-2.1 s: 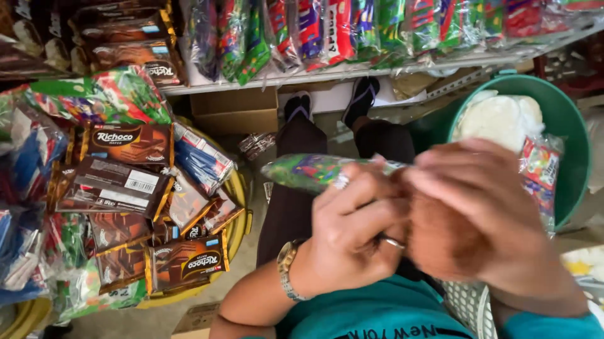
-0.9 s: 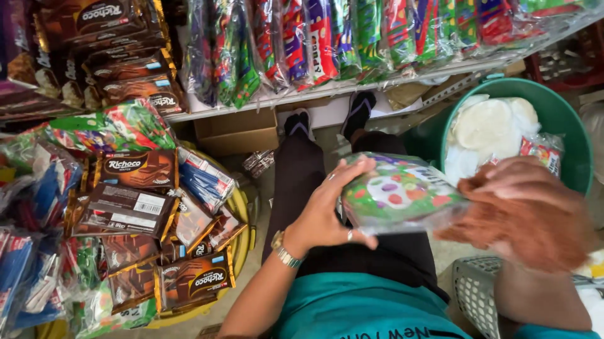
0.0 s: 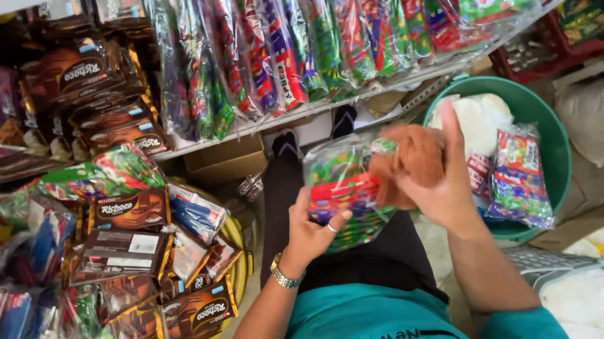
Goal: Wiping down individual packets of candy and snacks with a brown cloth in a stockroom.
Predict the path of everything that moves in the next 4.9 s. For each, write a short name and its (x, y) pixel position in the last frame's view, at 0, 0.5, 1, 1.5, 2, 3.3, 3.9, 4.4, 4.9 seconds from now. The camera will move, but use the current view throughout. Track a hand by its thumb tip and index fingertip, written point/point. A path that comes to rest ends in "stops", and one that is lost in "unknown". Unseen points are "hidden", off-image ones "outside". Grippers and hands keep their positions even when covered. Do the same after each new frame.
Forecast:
brown cloth: (408, 165) (556, 118) (392, 146) (444, 218) (399, 192) (446, 168) (457, 50) (528, 187) (487, 273)
green-fronted Candy Balls pack: (347, 193) (360, 199) (374, 211) (321, 186) (313, 184) (366, 123) (431, 28) (435, 51) (436, 6)
left hand: (348, 215)/(330, 193) (343, 219)/(330, 192) (353, 227)/(344, 198) (279, 181)/(286, 171) (272, 193)/(292, 177) (322, 129)/(306, 106) (425, 6)/outside (463, 30)/(421, 23) (362, 53)/(358, 38)
right hand: (391, 183)/(446, 104) (577, 102)/(571, 89) (407, 153)/(401, 106) (448, 221)/(433, 203) (388, 203)/(401, 164) (429, 159)/(442, 146) (442, 39)/(466, 39) (525, 177)/(520, 179) (493, 265)/(480, 257)

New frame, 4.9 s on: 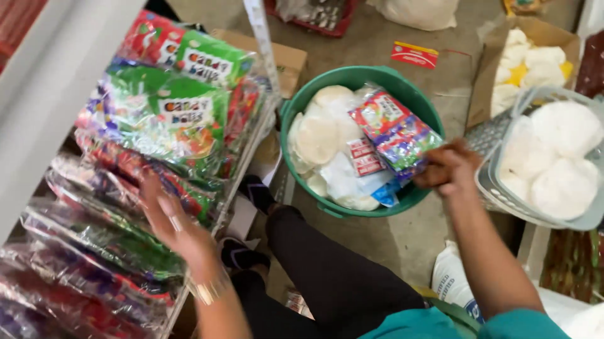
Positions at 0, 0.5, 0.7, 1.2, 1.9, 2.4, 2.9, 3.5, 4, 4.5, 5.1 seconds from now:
brown cloth: (444, 165) (404, 130) (406, 116) (448, 211) (339, 219) (331, 237) (320, 252) (273, 242) (282, 263) (282, 265) (281, 257)
red and purple Candy Balls pack: (396, 132) (398, 107) (369, 174) outside outside outside outside outside outside outside outside
left hand: (164, 197)/(151, 179) (238, 273)/(240, 262) (270, 255)/(281, 237) (304, 259)/(299, 237) (296, 273)/(287, 263) (292, 268)/(286, 264) (280, 333)/(276, 327) outside outside outside outside
right hand: (441, 155)/(428, 159) (401, 119)/(391, 129) (397, 117)/(405, 121) (448, 210)/(433, 209) (337, 235)/(327, 210) (317, 260)/(314, 236) (338, 262)/(311, 244) (281, 261)/(271, 242) (277, 281)/(270, 255) (278, 281)/(269, 255) (283, 270)/(274, 246)

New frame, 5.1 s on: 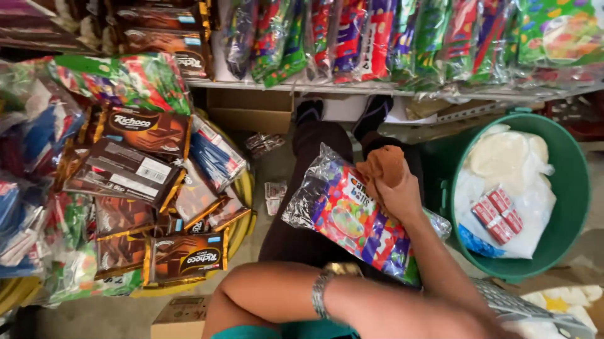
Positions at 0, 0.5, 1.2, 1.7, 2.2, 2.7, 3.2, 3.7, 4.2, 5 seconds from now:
brown cloth: (381, 169) (396, 149) (300, 178) (353, 127) (345, 189) (324, 132) (313, 144) (356, 165) (415, 178) (340, 185)
red and purple Candy Balls pack: (363, 217) (371, 213) (370, 216) (361, 207) (380, 216) (381, 208) (393, 208) (400, 193) (383, 197) (392, 195)
left hand: (365, 246)/(387, 223) (293, 204)/(289, 202) (282, 216)/(285, 215) (282, 219)/(280, 211) (355, 248)/(360, 213) (359, 241)/(362, 209) (372, 242)/(368, 210) (368, 199)/(345, 151) (377, 194)/(354, 159) (308, 164)/(338, 150)
right hand: (372, 174)/(386, 159) (379, 160)/(392, 142) (320, 196)/(314, 183) (343, 145)/(350, 114) (354, 195)/(344, 181) (327, 143)/(333, 130) (328, 155)/(324, 136) (351, 188)/(356, 170) (413, 191)/(421, 181) (342, 199)/(337, 173)

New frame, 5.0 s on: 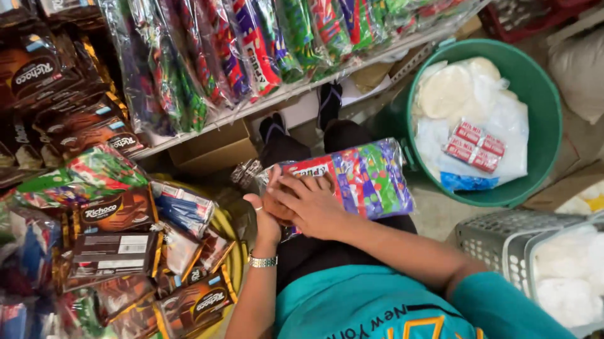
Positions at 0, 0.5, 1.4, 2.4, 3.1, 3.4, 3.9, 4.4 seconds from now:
brown cloth: (281, 202) (350, 192) (276, 183) (381, 156) (317, 192) (312, 211) (392, 184) (420, 154)
red and purple Candy Balls pack: (342, 186) (330, 187) (329, 186) (327, 191) (332, 188) (336, 184) stops
left hand: (248, 196)/(277, 168) (274, 208)/(284, 168) (252, 214)/(253, 174) (307, 195)/(285, 172) (280, 195)/(278, 172) (262, 196)/(270, 168) (299, 194)/(291, 173) (402, 183)/(388, 145)
right hand: (289, 214)/(273, 194) (361, 205)/(345, 183) (280, 212)/(267, 180) (380, 160)/(383, 157) (321, 206)/(307, 198) (321, 228)/(309, 221) (392, 204)/(388, 193) (421, 155)/(428, 138)

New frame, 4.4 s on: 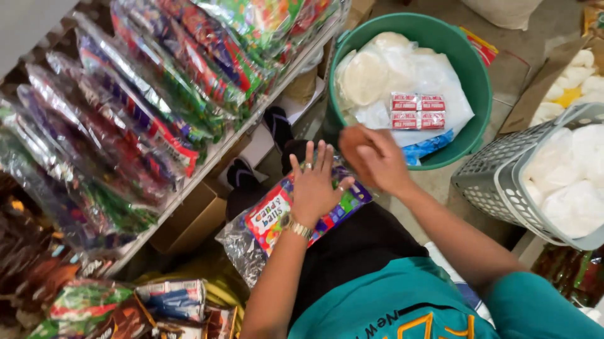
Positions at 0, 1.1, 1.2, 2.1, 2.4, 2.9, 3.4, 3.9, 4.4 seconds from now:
brown cloth: (357, 148) (362, 162) (341, 163) (329, 162) (332, 165) (346, 236) (376, 212) (302, 225) (293, 167)
red and purple Candy Balls pack: (297, 209) (293, 209) (295, 211) (298, 213) (301, 216) (297, 207) (276, 218) (292, 214) (290, 219)
left hand: (354, 181)/(328, 150) (358, 194)/(319, 154) (358, 194)/(316, 155) (327, 177)/(296, 145) (264, 193)/(240, 180) (286, 251)/(256, 194) (265, 244)/(264, 218) (295, 259)/(299, 259) (298, 252)/(300, 254)
right hand: (358, 148)/(358, 130) (365, 167)/(354, 160) (345, 161)/(335, 155) (315, 153)/(314, 134) (327, 151)/(322, 149) (337, 194)/(334, 190) (364, 184)/(366, 188) (313, 241)/(302, 234) (298, 172)/(295, 166)

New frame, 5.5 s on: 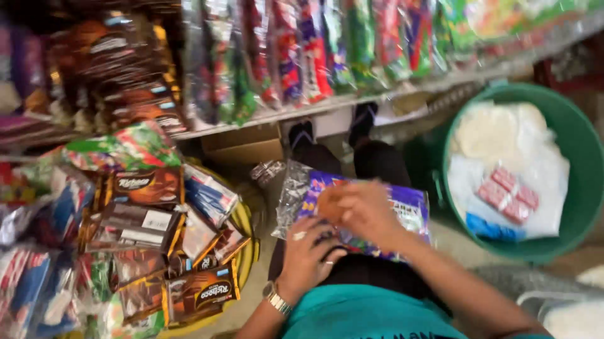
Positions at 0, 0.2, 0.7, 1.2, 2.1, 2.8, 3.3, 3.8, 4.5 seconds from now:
brown cloth: (333, 202) (317, 221) (295, 192) (355, 198) (401, 185) (299, 201) (280, 223) (298, 180) (266, 251)
red and purple Candy Balls pack: (357, 213) (343, 209) (336, 208) (316, 217) (342, 203) (342, 219) (331, 205) (317, 226) (324, 214)
left hand: (341, 248)/(334, 238) (286, 245)/(261, 234) (297, 242)/(274, 220) (275, 229)/(273, 227) (327, 215)/(338, 199) (287, 220)/(288, 213) (284, 224)/(275, 205) (261, 246)/(258, 218) (250, 252)/(269, 219)
right hand: (346, 213)/(343, 203) (323, 244)/(318, 231) (299, 196)/(301, 188) (342, 194)/(331, 174) (388, 160)/(376, 155) (306, 215)/(299, 202) (291, 234)/(276, 220) (296, 186)/(294, 171) (277, 257)/(270, 254)

